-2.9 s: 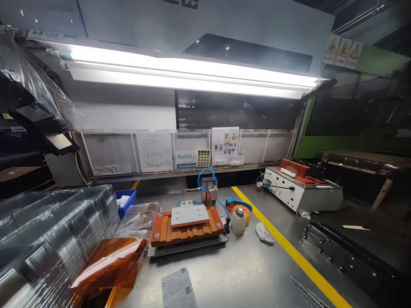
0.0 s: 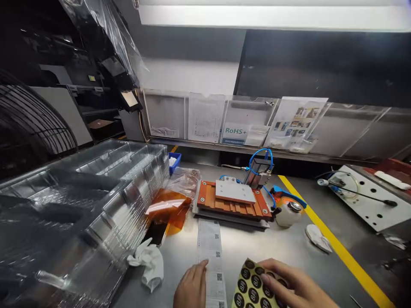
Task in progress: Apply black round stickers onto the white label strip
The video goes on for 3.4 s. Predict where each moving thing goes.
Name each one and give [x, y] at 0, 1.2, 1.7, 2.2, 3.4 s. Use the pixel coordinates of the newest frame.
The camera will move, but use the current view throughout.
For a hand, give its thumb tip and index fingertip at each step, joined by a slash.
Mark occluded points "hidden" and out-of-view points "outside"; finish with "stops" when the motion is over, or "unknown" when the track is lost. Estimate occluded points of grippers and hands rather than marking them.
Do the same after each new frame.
yellow sheet of black round stickers: [258, 289] outside outside outside outside
white label strip: [211, 261] [218, 256] stops
black round sticker: hidden hidden [223, 297] [224, 262] [206, 250]
left hand: [200, 274]/[208, 263] [220, 306]/[224, 302] [217, 303]/[223, 306] [218, 304]/[222, 305] [213, 305]/[217, 307]
right hand: [263, 278]/[250, 273] [221, 299]/[215, 294] [224, 290]/[223, 296] [225, 262]/[224, 268] [221, 259]/[213, 254]

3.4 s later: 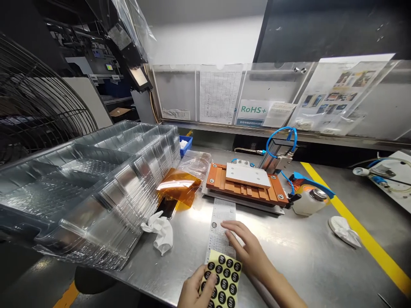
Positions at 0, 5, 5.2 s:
black round sticker: hidden [227, 262] [210, 262]
right hand: [228, 235]/[220, 229] [230, 259]/[229, 263] [213, 261]/[211, 263]

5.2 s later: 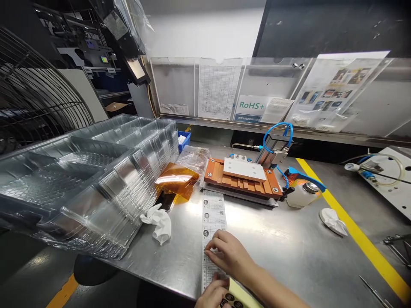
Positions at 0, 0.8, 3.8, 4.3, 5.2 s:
yellow sheet of black round stickers: hidden [227, 290] [244, 301] [235, 289] [236, 300]
white label strip: hidden [214, 233] [224, 238] [225, 233] [225, 233]
black round sticker: hidden hidden [213, 238] [215, 225] [215, 225]
right hand: [209, 251]/[207, 252] [235, 285]/[228, 263] [217, 234]/[215, 227] [237, 253]/[232, 251] [218, 242]/[218, 246]

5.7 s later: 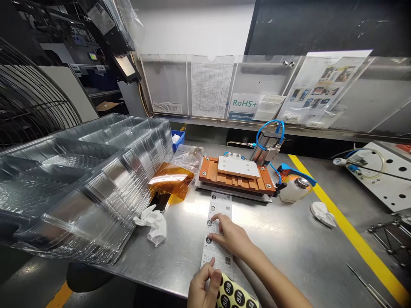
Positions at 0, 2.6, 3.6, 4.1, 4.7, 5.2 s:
black round sticker: hidden [254, 272] [223, 252] [210, 243] [222, 236] [222, 236]
left hand: [218, 267]/[214, 286] [224, 283]/[214, 255] unknown
right hand: [212, 234]/[213, 221] [245, 278]/[247, 281] [219, 244]/[221, 249] [213, 243]/[212, 238] [235, 299]/[226, 266] [247, 287]/[243, 279]

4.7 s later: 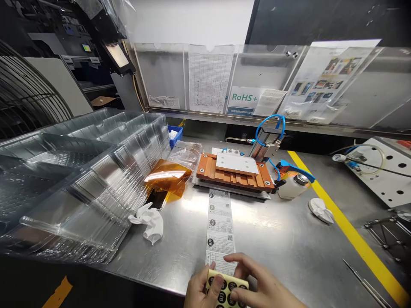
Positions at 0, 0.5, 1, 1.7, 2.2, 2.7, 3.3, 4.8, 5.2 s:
yellow sheet of black round stickers: [227, 291] [234, 294] [236, 295] [237, 298] [238, 299] [238, 297] [237, 294] [235, 300] [238, 298]
black round sticker: hidden hidden [248, 284] [227, 230] [213, 248] stops
black round sticker: hidden hidden hidden hidden hidden hidden [243, 281] [216, 254] [216, 254]
left hand: [220, 273]/[219, 286] [225, 277]/[222, 278] [224, 274]/[221, 283] unknown
right hand: [233, 299]/[224, 264] [245, 286]/[240, 277] [250, 286]/[244, 285] [227, 228]/[228, 233] [216, 247]/[212, 237] [230, 264]/[228, 267] [244, 274]/[242, 277] [226, 280]/[223, 266] [235, 283]/[233, 284]

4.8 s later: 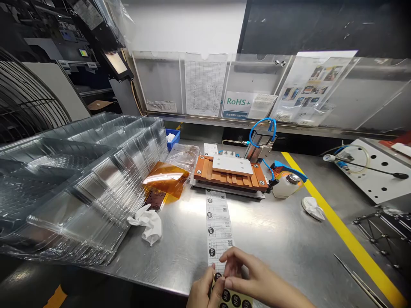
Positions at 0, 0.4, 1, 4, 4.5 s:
yellow sheet of black round stickers: [231, 295] [233, 293] [246, 306] [236, 307] [239, 291]
white label strip: [219, 231] [219, 231] [219, 240] [219, 242] [222, 228]
black round sticker: hidden [228, 274] [214, 233] hidden hidden
left hand: [222, 276]/[222, 284] [218, 271]/[220, 287] [229, 301]/outside [233, 307]/outside [225, 272]/[227, 286]
right hand: [222, 275]/[219, 263] [231, 278]/[229, 279] [217, 235]/[215, 234] [213, 239]/[212, 232] [224, 260]/[219, 245]

